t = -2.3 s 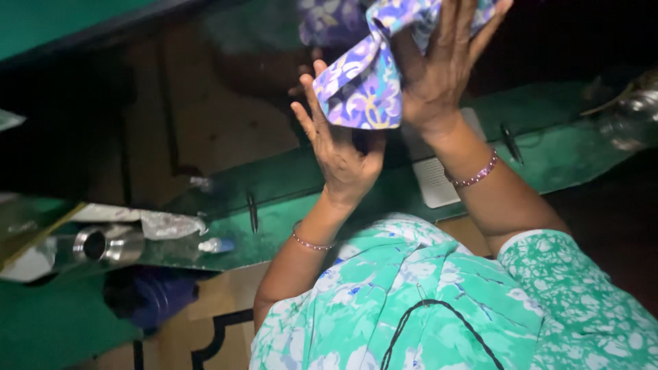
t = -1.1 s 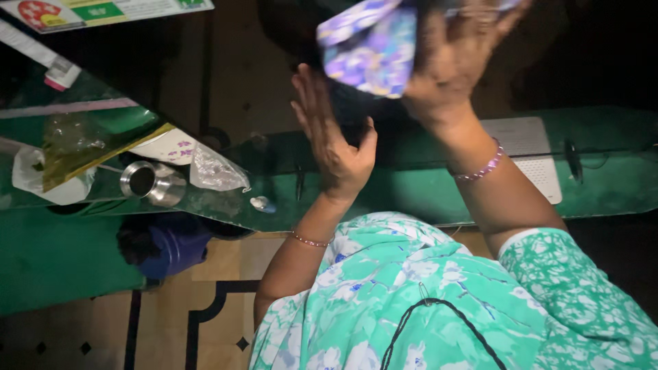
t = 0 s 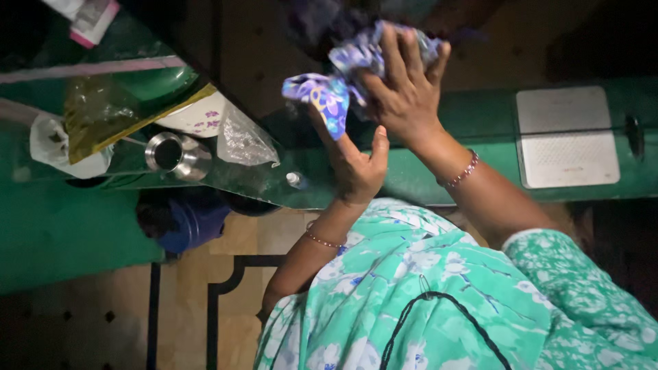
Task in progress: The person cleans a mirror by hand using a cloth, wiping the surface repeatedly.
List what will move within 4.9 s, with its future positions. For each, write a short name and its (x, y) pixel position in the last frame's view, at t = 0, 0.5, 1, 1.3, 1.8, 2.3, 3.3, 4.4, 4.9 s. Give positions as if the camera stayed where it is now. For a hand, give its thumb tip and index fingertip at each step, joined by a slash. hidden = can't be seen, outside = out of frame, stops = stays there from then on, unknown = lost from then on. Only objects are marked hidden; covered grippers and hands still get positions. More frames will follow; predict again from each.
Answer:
purple floral cloth: (362, 67) (480, 130) (469, 140) (465, 167) (404, 184) (482, 160) (539, 80) (597, 114) (562, 107)
left hand: (382, 131)/(322, 105) (404, 166)/(393, 120) (427, 194)/(442, 155) (431, 198)/(442, 162) (417, 207)/(423, 183) (419, 170)/(422, 155) (433, 158)/(441, 128) (463, 160)/(484, 117) (472, 174)/(514, 143)
right hand: (368, 85)/(364, 69) (475, 128)/(492, 111) (462, 177)/(478, 117) (475, 188)/(498, 115) (427, 229)/(427, 186) (545, 158)/(549, 129) (458, 112)/(461, 90) (571, 108)/(650, 109) (590, 92)/(621, 89)

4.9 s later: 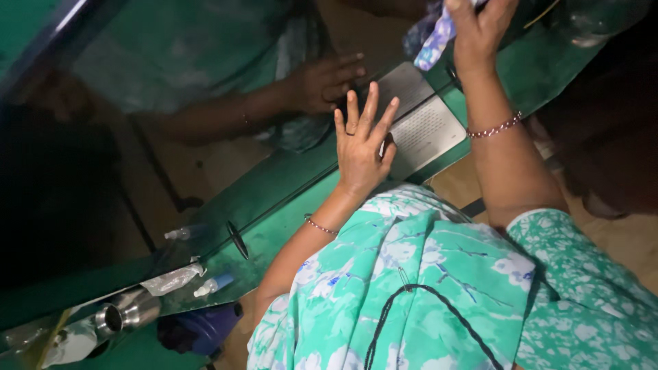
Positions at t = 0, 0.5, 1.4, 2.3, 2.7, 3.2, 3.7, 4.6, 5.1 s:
purple floral cloth: (440, 33) (467, 37) (449, 69) (427, 70) (415, 71) (411, 85) (401, 118) (327, 108) (310, 113)
left hand: (388, 142)/(397, 102) (392, 141)/(403, 101) (390, 146)/(402, 109) (377, 147)/(387, 115) (372, 142)/(363, 109) (356, 153)/(332, 126) (363, 168)/(336, 145) (325, 171)/(275, 171) (311, 190)/(255, 193)
right hand: (453, 8)/outside (504, 5)/outside (473, 46)/(479, 43) unknown

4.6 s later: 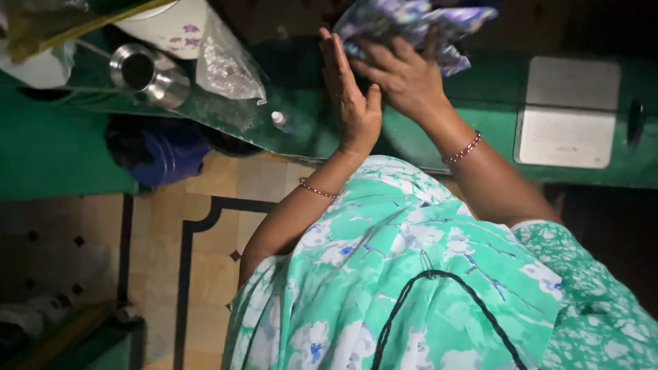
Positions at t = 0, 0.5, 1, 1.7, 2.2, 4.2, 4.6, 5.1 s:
purple floral cloth: (411, 23) outside (316, 44) (264, 98) (293, 81) outside outside outside
left hand: (377, 78)/(334, 37) (348, 88)/(300, 44) (281, 115)/(220, 92) (227, 163)/(175, 142) (219, 150)/(171, 133) outside outside outside
right hand: (379, 81)/(362, 66) outside (249, 62)/(213, 51) (254, 131)/(234, 121) (223, 103)/(209, 95) outside outside outside

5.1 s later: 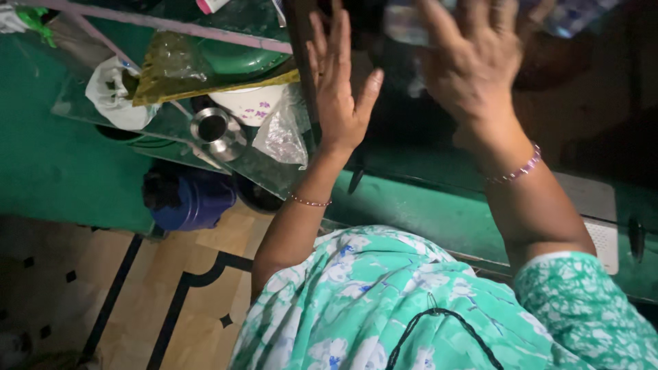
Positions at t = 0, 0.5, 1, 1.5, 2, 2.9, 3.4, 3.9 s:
purple floral cloth: (483, 16) (343, 60) (440, 131) (356, 141) (321, 167) (409, 182) (453, 135) (567, 101)
left hand: (380, 73)/(341, 27) (319, 113)/(276, 74) (391, 193)/(388, 150) (278, 164)/(258, 137) (262, 171)/(263, 148) (393, 214)/(380, 176) (422, 181)/(410, 143) (482, 130)/(484, 80)
right hand: (440, 48)/outside (310, 96)/(283, 66) (387, 151)/(390, 127) (329, 154)/(307, 141) (308, 194)/(301, 185) (395, 210)/(384, 198) (402, 167)/(395, 147) (482, 128)/(502, 100)

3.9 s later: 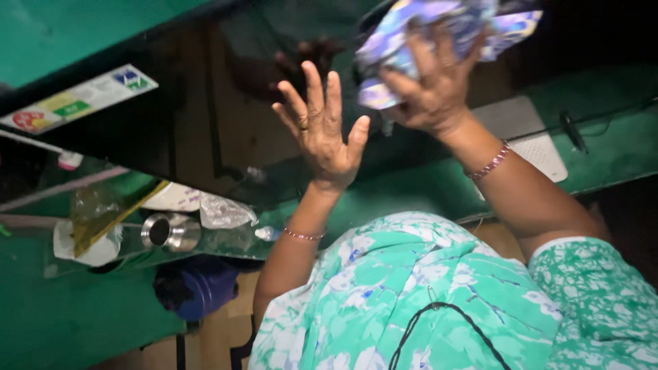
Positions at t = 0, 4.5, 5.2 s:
purple floral cloth: (437, 36) (527, 79) (487, 102)
left hand: (367, 115)/(335, 73) (514, 111)/(532, 58) (510, 115)/(522, 65)
right hand: (381, 102)/(380, 69) (575, 72)/(572, 83) (515, 91)/(501, 103)

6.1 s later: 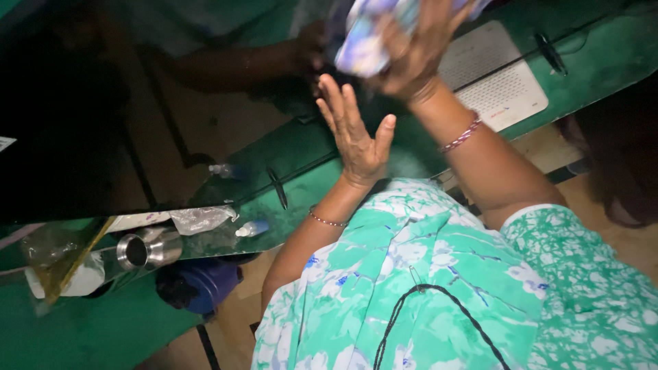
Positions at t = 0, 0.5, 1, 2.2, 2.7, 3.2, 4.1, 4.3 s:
purple floral cloth: (386, 29) (425, 64) (415, 17) (296, 81) (397, 61) (371, 95) (418, 43) (407, 30)
left hand: (391, 117)/(346, 85) (385, 120)/(346, 88) (370, 125)/(328, 95) (297, 138)/(247, 121) (336, 128)/(311, 96) (343, 131)/(329, 99) (387, 118)/(377, 84) (388, 108)/(364, 73)
right hand: (366, 66)/(387, 23) (382, 108)/(392, 83) (375, 47)/outside (283, 130)/(266, 121) (373, 75)/(432, 40) (383, 86)/(383, 85) (406, 50)/(445, 22) (379, 81)/(368, 58)

